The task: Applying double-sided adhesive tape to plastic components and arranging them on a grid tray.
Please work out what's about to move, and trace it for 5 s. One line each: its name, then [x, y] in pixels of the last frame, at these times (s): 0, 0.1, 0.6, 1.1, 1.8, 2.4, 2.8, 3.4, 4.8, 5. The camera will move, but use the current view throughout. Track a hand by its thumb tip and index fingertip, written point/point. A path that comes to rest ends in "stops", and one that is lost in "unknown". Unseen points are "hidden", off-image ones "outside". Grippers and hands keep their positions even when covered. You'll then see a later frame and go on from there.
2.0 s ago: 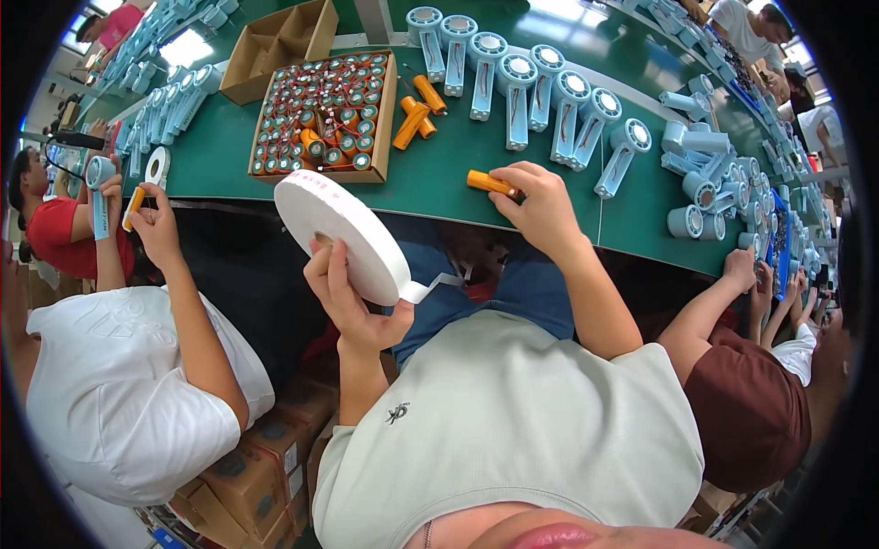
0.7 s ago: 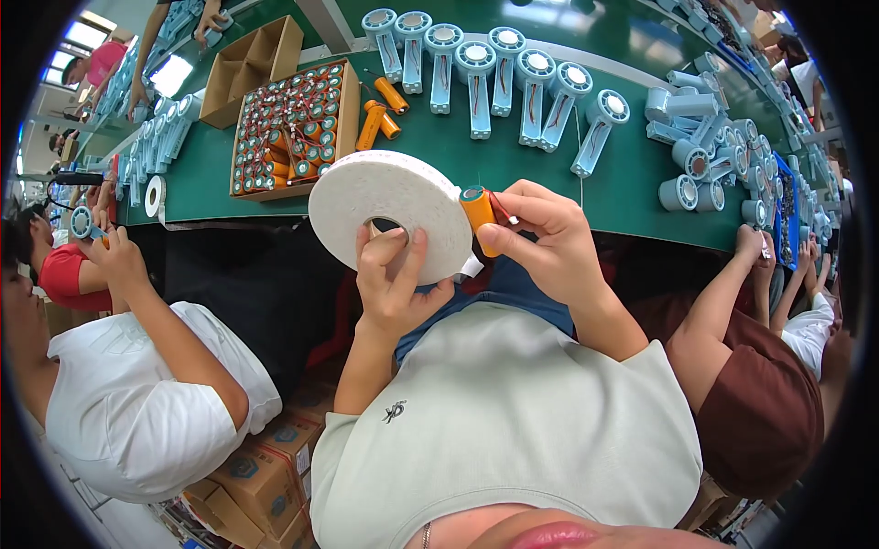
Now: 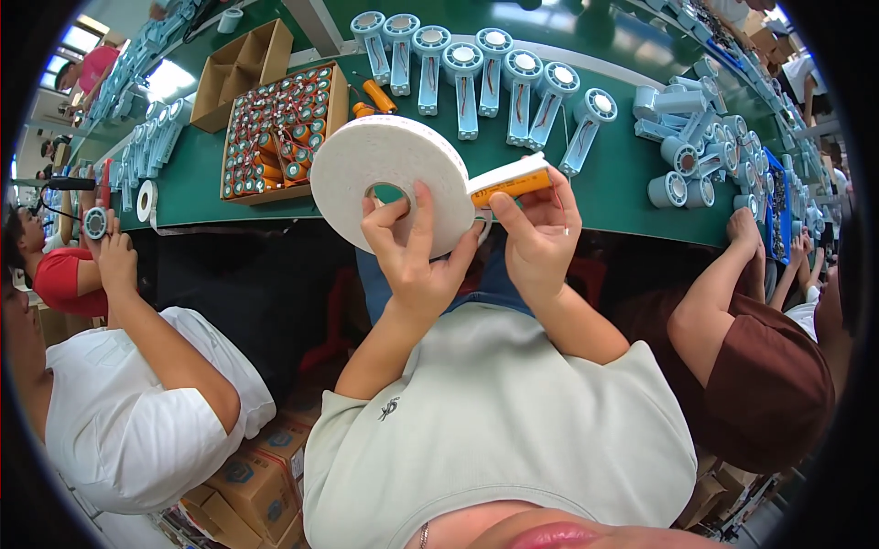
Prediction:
white double-sided tape roll: [390, 188] [400, 183] [437, 171] [430, 166] [430, 166] [430, 166] [430, 166] [430, 166] [251, 240] [264, 242]
orange battery with wire: [511, 185] [519, 190] [654, 155] [659, 200] [629, 173] [601, 175] [594, 173] [594, 181] [597, 173] [597, 173]
orange battery with wire: [364, 113] [364, 113] [364, 113] [364, 113] [364, 113] [364, 113] [364, 113] [364, 113] [361, 127] [374, 131]
light blue handheld fan housing: [588, 128] [588, 128] [588, 128] [583, 144] [589, 159] [592, 151] [594, 144] [592, 150] [594, 143] [594, 143]
left hand: [465, 226]/[432, 182] [474, 221]/[440, 177] [457, 229]/[455, 179] [579, 122]/[601, 112] [572, 145]/[579, 142] [588, 129]/[595, 118] [588, 130]/[599, 109] [498, 184]/[511, 146] [317, 283]/[237, 245] [330, 286]/[254, 243]
right hand: [494, 203]/[520, 166] [499, 203]/[523, 174] [671, 171]/[683, 150] [658, 204]/[684, 185] [617, 183]/[645, 158] [590, 183]/[602, 158] [580, 172]/[593, 151] [591, 166]/[593, 165] [360, 126]/[386, 132] [377, 129]/[390, 132]

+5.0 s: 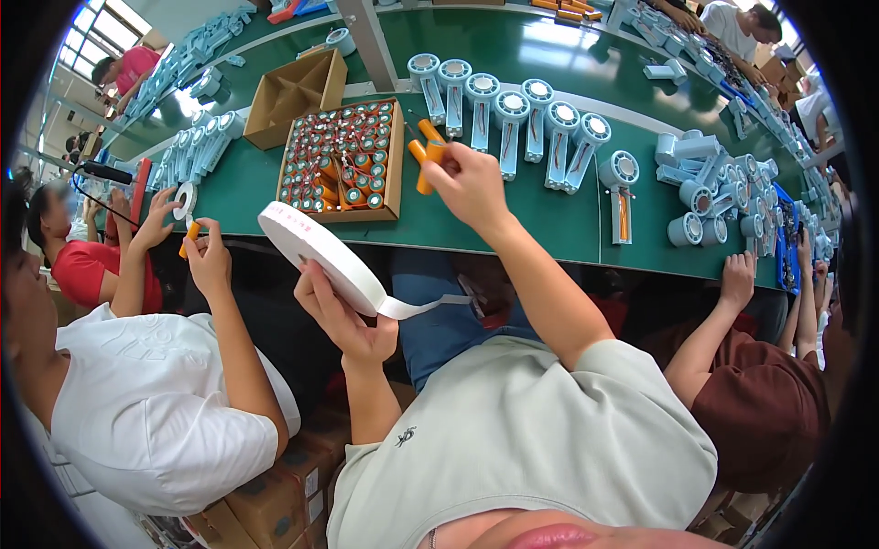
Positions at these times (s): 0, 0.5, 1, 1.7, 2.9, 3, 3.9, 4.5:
white double-sided tape roll: [323, 259] [420, 228] [436, 221] [461, 232] [449, 179] stops
orange battery with wire: [430, 167] [527, 239] [526, 234] [696, 190] [650, 228] [650, 227] [608, 207] [588, 209]
light blue handheld fan housing: [586, 147] [586, 147] [586, 147] [586, 147] [588, 187] stops
left hand: [380, 308]/[315, 259] [452, 287]/[445, 242] [470, 277]/[478, 243] [501, 271]/[492, 229] [571, 176]/[586, 169] [571, 181]/[584, 176] [584, 170]/[584, 169] [582, 173]/[582, 171]
right hand: [430, 166]/[440, 170] [522, 250]/[516, 226] [519, 254]/[516, 227] [642, 197]/[649, 179] [636, 239]/[673, 213] [636, 236]/[675, 212] [592, 215]/[618, 185] [568, 216]/[587, 175]

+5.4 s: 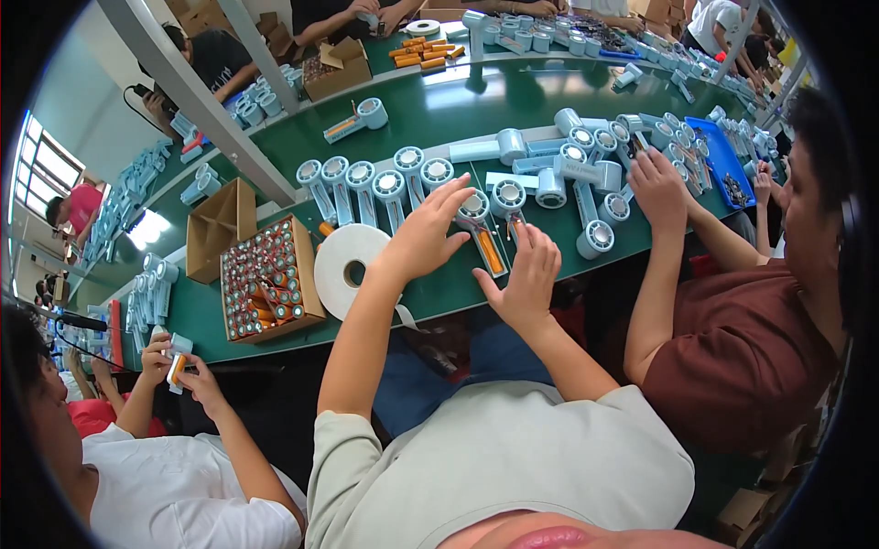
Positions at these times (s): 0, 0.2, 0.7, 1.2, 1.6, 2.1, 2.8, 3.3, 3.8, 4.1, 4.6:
white double-sided tape roll: [354, 272] [354, 272] [360, 277] [304, 293] [258, 343] [271, 372] [330, 337] [344, 327] [352, 305] [365, 304] [372, 296]
orange battery with wire: hidden [511, 223] [511, 182] [508, 111] stops
orange battery with wire: [489, 251] [497, 237] [471, 92] [497, 114] stops
orange battery with wire: [324, 253] [324, 253] [324, 253] [324, 253] [324, 253] [336, 262] [383, 320] [394, 316] [416, 287] [517, 181] [565, 201]
light blue handheld fan housing: [512, 213] [509, 207] [481, 78] [501, 104] stops
light blue handheld fan housing: [479, 228] [482, 220] [457, 84] [489, 105] stops
left hand: [463, 235]/[475, 202] [442, 269]/[449, 229] [365, 332]/[367, 289] [351, 334]/[332, 296] [319, 370]/[256, 339] [332, 396]/[261, 370] [380, 371]/[349, 343] [398, 358]/[382, 328] [418, 316]/[374, 290] [418, 328]/[390, 297] [438, 178]/[445, 162]
right hand: [478, 261]/[505, 219] [495, 248]/[526, 209] [474, 103]/[493, 85] [401, 183]/[393, 173] [405, 385]/[407, 385] [359, 266]/[369, 261] [409, 334]/[407, 307] [409, 338]/[409, 310] [418, 300]/[432, 269] [542, 193]/[547, 166] [574, 215]/[588, 185]

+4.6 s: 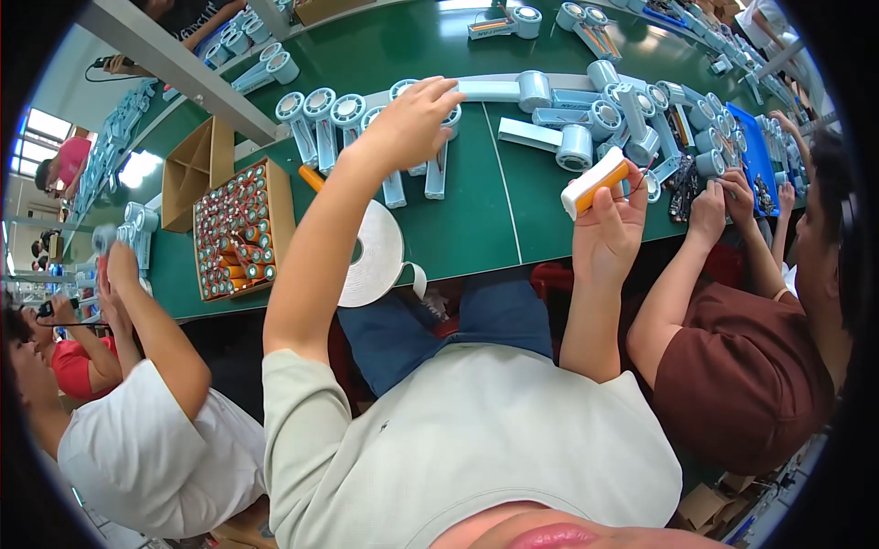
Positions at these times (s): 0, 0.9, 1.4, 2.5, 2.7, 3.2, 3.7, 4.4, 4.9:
white double-sided tape roll: [360, 253] [360, 253] [360, 253] [357, 246] [353, 245] [233, 298] [241, 329] [277, 323] [313, 303]
orange battery with wire: [599, 185] [499, 178] [472, 191] [475, 184] [470, 193] stops
orange battery with wire: [312, 178] [312, 178] [312, 178] [312, 178] [312, 178] [312, 178] [316, 182] [347, 271] [356, 316]
light blue handheld fan housing: [439, 151] [466, 173] [461, 169] [463, 162] [456, 166] stops
left hand: [444, 123]/[454, 105] [449, 164]/[452, 154] [451, 146]/[461, 126] [371, 286]/[368, 244] [360, 299]/[361, 257] [295, 325]/[229, 299] [296, 353]/[227, 337] [340, 350]/[281, 327] [370, 333]/[340, 307]
right hand: [604, 199]/[625, 164] [495, 190]/[512, 151] [477, 200]/[476, 173] [479, 187]/[482, 167] [471, 198]/[472, 172] [399, 373]/[396, 371] [347, 205]/[361, 202] [365, 284]/[356, 257] [377, 324]/[370, 291]

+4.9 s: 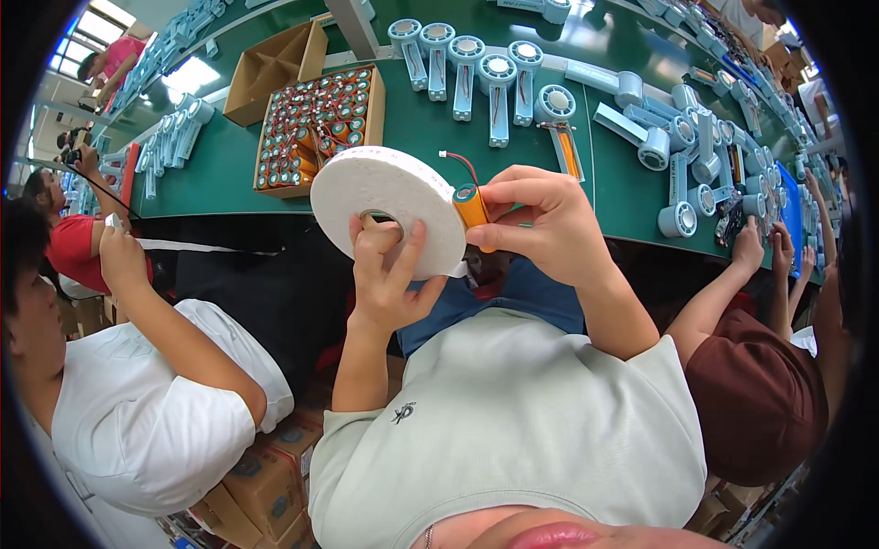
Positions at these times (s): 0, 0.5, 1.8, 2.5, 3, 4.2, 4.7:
white double-sided tape roll: [389, 214] [412, 187] [457, 169] stops
orange battery with wire: [474, 217] [531, 179] [666, 141] [570, 85] [566, 86] [582, 88] [681, 146]
light blue handheld fan housing: [525, 77] [525, 77] [516, 88] [527, 97] [531, 103] [525, 98] [532, 78]
left hand: [435, 263]/[425, 220] [482, 221]/[448, 176] [503, 68]/[522, 73] [504, 81]/[517, 91] [515, 82]/[525, 91] [516, 77]/[523, 86] [517, 63]/[520, 66]
right hand: [474, 240]/[475, 205] [506, 196]/[529, 170] [668, 149]/[683, 133] [560, 93]/[589, 67] [558, 93]/[600, 60] [574, 96]/[612, 63] [672, 150]/[719, 138]

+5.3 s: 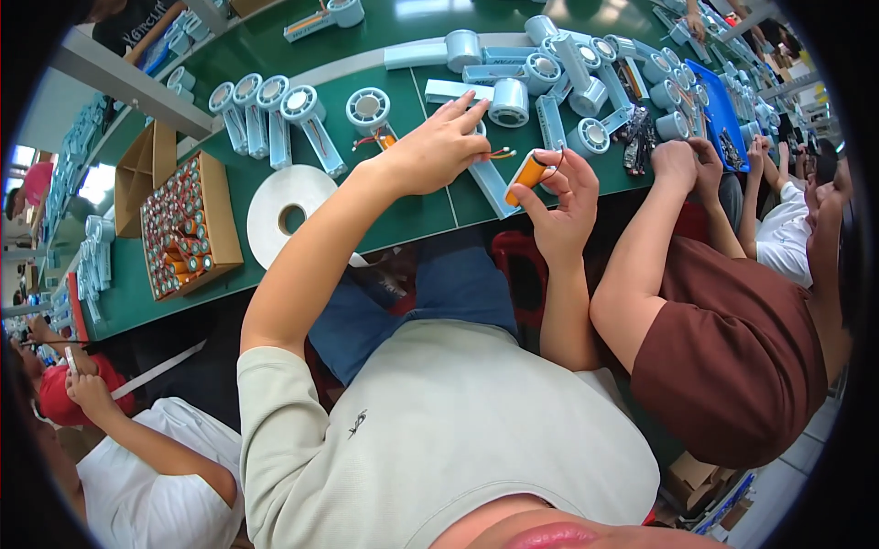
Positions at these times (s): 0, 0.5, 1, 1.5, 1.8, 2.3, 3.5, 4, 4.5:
orange battery with wire: [387, 143] [387, 143] [387, 143] [387, 143] [387, 143] [387, 143] [387, 143] [383, 153] [373, 3]
orange battery with wire: [526, 178] [511, 181] [494, 189] [499, 196] [495, 184] [492, 191] [484, 197] [427, 126] hidden
light blue handheld fan housing: [376, 126] [376, 126] [376, 126] [376, 126] [376, 126] [376, 126] [376, 126] [371, 132] outside
light blue handheld fan housing: [483, 167] [485, 167] [482, 166] [483, 167] [482, 171] [482, 171] [473, 178] [415, 104] outside
left hand: [475, 155]/[479, 152] [488, 137]/[486, 135] [486, 132]/[494, 128] [488, 133]/[493, 128] [488, 129]/[490, 130] [485, 135]/[494, 134] [467, 155]/[492, 118] [327, 256]/[329, 242] [313, 249]/[309, 233]
right hand: [512, 191]/[561, 149] [498, 199]/[522, 169] [475, 197]/[487, 148] [494, 191]/[507, 161] [478, 180]/[497, 142] [455, 205]/[481, 147] [481, 177]/[477, 177] [401, 150]/[431, 110] [372, 18]/[400, 1]

